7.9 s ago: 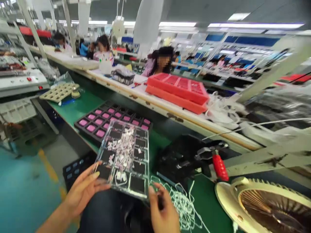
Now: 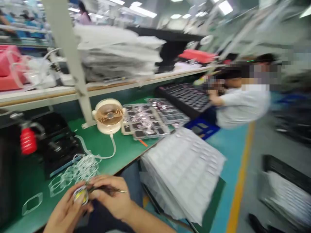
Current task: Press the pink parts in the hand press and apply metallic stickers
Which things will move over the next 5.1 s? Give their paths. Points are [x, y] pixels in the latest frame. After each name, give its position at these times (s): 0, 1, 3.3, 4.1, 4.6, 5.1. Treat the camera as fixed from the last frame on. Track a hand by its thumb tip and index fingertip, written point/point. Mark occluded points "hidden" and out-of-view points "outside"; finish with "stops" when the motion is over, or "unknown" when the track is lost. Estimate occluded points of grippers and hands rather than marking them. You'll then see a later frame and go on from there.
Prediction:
small pink part with yellow insert: [81, 195] [55, 201] hidden hidden outside [6, 211]
black tweezers: [108, 190] [101, 206] hidden hidden [65, 200] [66, 191]
left hand: [88, 191]/[87, 181] [76, 192]/[82, 176] unknown
right hand: [94, 199]/[95, 189] [87, 203]/[75, 205] unknown

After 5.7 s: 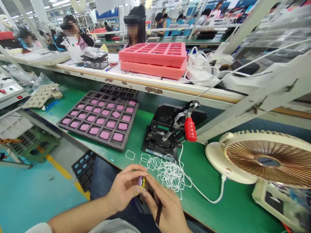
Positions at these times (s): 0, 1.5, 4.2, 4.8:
black foam tray of pink parts: [100, 118] [98, 118] [30, 133] [87, 116]
black foam tray of dark parts: [119, 91] [119, 91] [109, 115] [114, 137]
small pink part with yellow insert: [142, 182] [240, 210] stops
black tweezers: [158, 210] [154, 171] hidden [132, 141]
left hand: [143, 187]/[148, 175] [91, 132]/[90, 136] [4, 153]/[1, 145] [73, 128]/[72, 123]
right hand: [146, 191]/[144, 174] [152, 166]/[149, 160] [121, 120]/[120, 125] [126, 139]/[130, 150]

